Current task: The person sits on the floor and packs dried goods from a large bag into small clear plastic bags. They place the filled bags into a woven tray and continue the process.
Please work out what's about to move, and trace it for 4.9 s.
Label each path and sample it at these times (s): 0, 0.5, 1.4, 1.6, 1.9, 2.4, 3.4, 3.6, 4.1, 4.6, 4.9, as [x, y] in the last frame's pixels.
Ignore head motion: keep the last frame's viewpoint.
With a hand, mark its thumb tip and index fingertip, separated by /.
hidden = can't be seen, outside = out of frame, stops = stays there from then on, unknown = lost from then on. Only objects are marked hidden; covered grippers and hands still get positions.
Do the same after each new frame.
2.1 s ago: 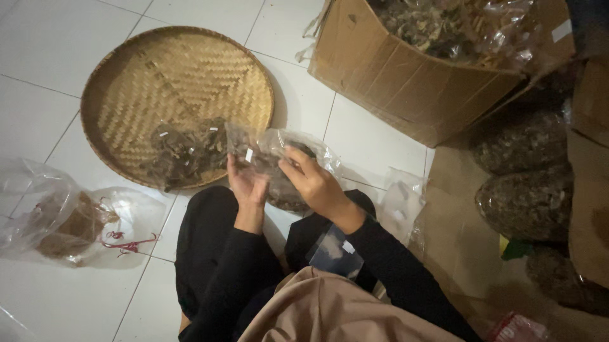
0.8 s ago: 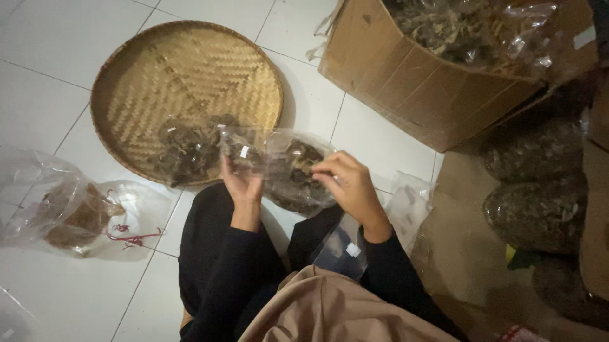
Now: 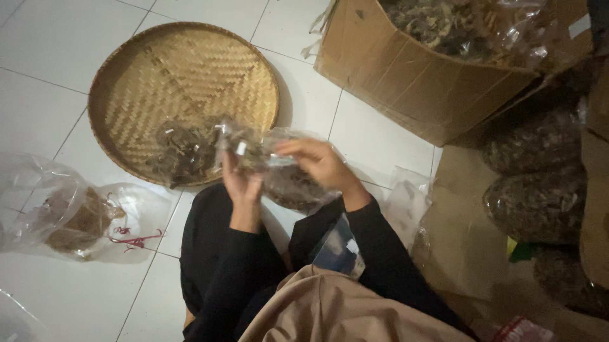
small clear plastic bag with white label: [247, 148] [242, 152] [273, 160] [259, 155] [223, 155] [226, 159] [266, 157] stops
left hand: [223, 151]/[237, 135] [220, 154]/[234, 142] [254, 160]/[268, 149] [233, 159]/[244, 147] [204, 160]/[215, 148] [207, 163]/[219, 151] [241, 158]/[254, 146] [251, 157]/[264, 147] [252, 157]/[262, 150] [243, 161]/[258, 155] [254, 159]/[264, 155]
right hand: [295, 160]/[280, 156] [293, 164]/[290, 159] [289, 173]/[283, 152] [304, 156]/[301, 147] [285, 163]/[279, 148] [299, 153]/[297, 143] [306, 172]/[311, 162] [305, 163]/[314, 163] [297, 176]/[297, 158] [290, 183]/[288, 159] [290, 172]/[289, 169]

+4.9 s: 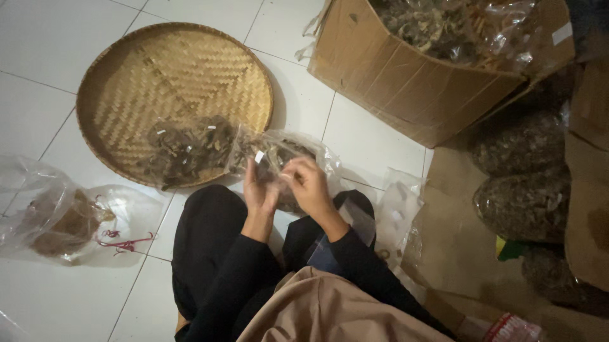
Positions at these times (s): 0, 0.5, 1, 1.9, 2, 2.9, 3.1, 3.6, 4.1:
small clear plastic bag with white label: [262, 159] [241, 158] [236, 157] [202, 127] [197, 138] [192, 133] stops
small clear plastic bag with white label: hidden hidden hidden [340, 246] [340, 246] [340, 246] [342, 244] [335, 176] [305, 164]
left hand: [247, 160]/[258, 157] [225, 159]/[236, 147] [221, 159]/[232, 147] [197, 110]/[202, 110] [212, 131]/[202, 116] [324, 252]/[320, 221] [317, 237]/[317, 230] [326, 190]/[328, 165] [325, 191]/[321, 185]
right hand: [284, 173]/[283, 170] [299, 177]/[291, 158] [313, 161]/[308, 155] [343, 185]/[341, 180] [347, 197]/[343, 192] [376, 208]/[375, 202] [376, 204]/[374, 199] [421, 203]/[429, 191] [402, 193]/[406, 186]

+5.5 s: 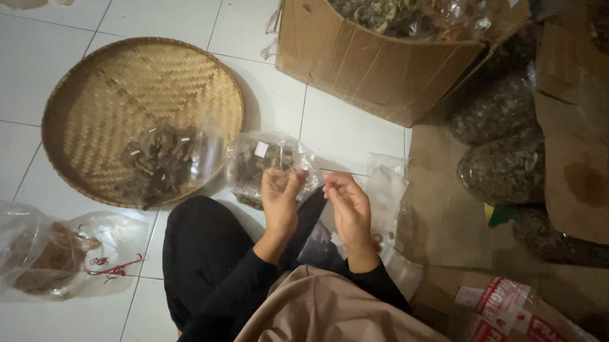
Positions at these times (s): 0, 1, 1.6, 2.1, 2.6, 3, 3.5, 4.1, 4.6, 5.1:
small clear plastic bag with white label: [255, 155] [270, 159] [286, 176] [272, 192] [227, 200] [185, 212] [197, 210] [211, 200] [218, 188] [216, 190]
left hand: [296, 176]/[286, 176] [317, 197]/[294, 160] [222, 201]/[230, 149] [279, 229]/[268, 184] [231, 224]/[216, 176] [140, 215]/[133, 192] [155, 211]/[158, 196] [175, 200]/[188, 192] [186, 190]/[211, 185] [183, 195]/[209, 180]
right hand: [330, 191]/[324, 177] [350, 198]/[319, 165] [291, 236]/[282, 183] [249, 215]/[232, 197] [233, 229]/[209, 221] [258, 206]/[242, 199] [281, 222]/[270, 219] [275, 191]/[263, 184] [296, 166]/[300, 163] [283, 164]/[275, 156]

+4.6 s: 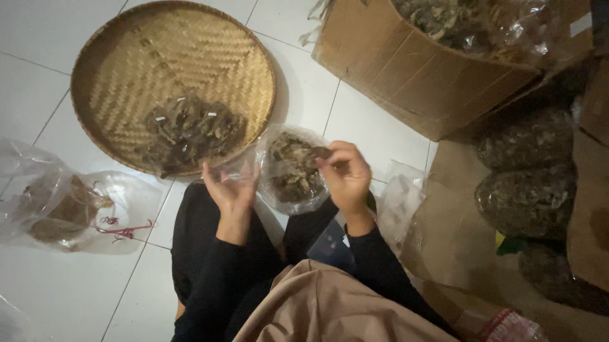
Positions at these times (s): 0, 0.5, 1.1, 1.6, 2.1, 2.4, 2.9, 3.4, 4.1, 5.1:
small clear plastic bag with white label: [238, 169] [234, 171] [245, 169] [255, 162] [263, 159] [262, 159] [266, 158] [257, 159] [257, 148] [277, 152]
stringy clump of dried herbs: hidden hidden hidden [330, 153] [311, 144] [308, 142] [309, 139] [293, 157] [283, 153] [281, 153]
left hand: [204, 165]/[227, 164] [199, 169]/[226, 159] [209, 166]/[237, 157] [213, 160]/[237, 144] [225, 156]/[249, 144] [222, 156]/[248, 144] [227, 155]/[254, 141] [221, 154]/[247, 141] [218, 140]/[231, 116] [258, 146]/[271, 141]
right hand: [321, 161]/[327, 160] [306, 156]/[300, 147] [300, 178]/[295, 172] [344, 161]/[355, 133] [322, 146]/[320, 117] [315, 144]/[318, 113] [304, 139]/[321, 130] [312, 160]/[322, 134] [304, 171]/[293, 156] [304, 164]/[299, 143]

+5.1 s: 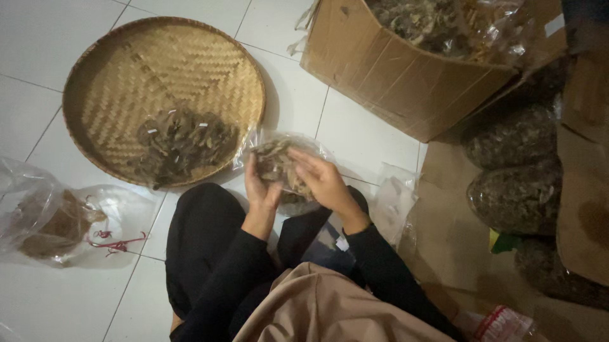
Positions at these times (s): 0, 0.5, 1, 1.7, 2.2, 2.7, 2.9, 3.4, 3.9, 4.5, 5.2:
small clear plastic bag with white label: [268, 160] [267, 159] [269, 154] [258, 151] [256, 150] [241, 156] [235, 153] [239, 150] [252, 155] [246, 150] [254, 147]
small tan clump of dried herbs: hidden hidden hidden hidden hidden hidden hidden [300, 160] [284, 172] [283, 167] [275, 145]
left hand: [250, 154]/[262, 149] [232, 153]/[250, 144] [242, 153]/[261, 139] [245, 151]/[256, 139] [244, 155]/[259, 141] [213, 156]/[225, 143] [212, 157]/[226, 145] [218, 159]/[232, 146] [229, 158]/[243, 139] [223, 154]/[240, 139] [240, 154]/[258, 143]
right hand: [295, 170]/[289, 149] [306, 181]/[309, 171] [300, 173]/[301, 158] [289, 167]/[280, 156] [288, 178]/[271, 157] [303, 158]/[295, 148] [284, 172]/[277, 158] [309, 165]/[320, 162] [292, 188]/[298, 186] [295, 178]/[298, 182] [290, 162]/[289, 154]

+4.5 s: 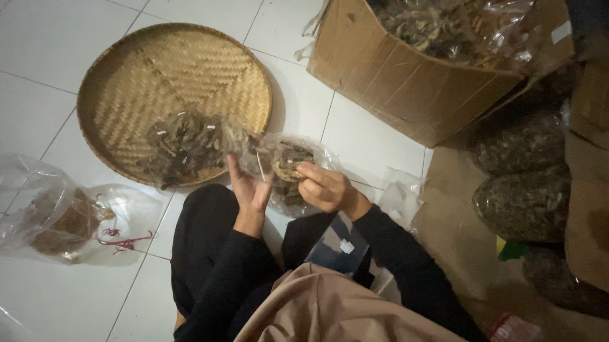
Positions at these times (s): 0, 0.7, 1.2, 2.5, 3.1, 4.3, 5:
small clear plastic bag with white label: [252, 152] [263, 149] [260, 151] [252, 155] [113, 129] [193, 130] [193, 130]
round woven bamboo tray: [174, 105] [174, 105] [174, 105] [174, 105] [174, 105] [155, 104] [152, 116]
small tan clump of dried herbs: [288, 169] [281, 148] hidden hidden hidden hidden hidden
left hand: [230, 156]/[247, 141] [246, 156]/[264, 145] [245, 156]/[261, 145] [245, 159]/[257, 151] [139, 121]/[139, 122] [199, 162]/[206, 160] [215, 175]/[213, 177]
right hand: [300, 181]/[302, 184] [296, 164]/[295, 157] [279, 176]/[279, 155] [284, 183]/[271, 177] [350, 186]/[348, 180] [343, 191]/[340, 187] [366, 205]/[364, 199]

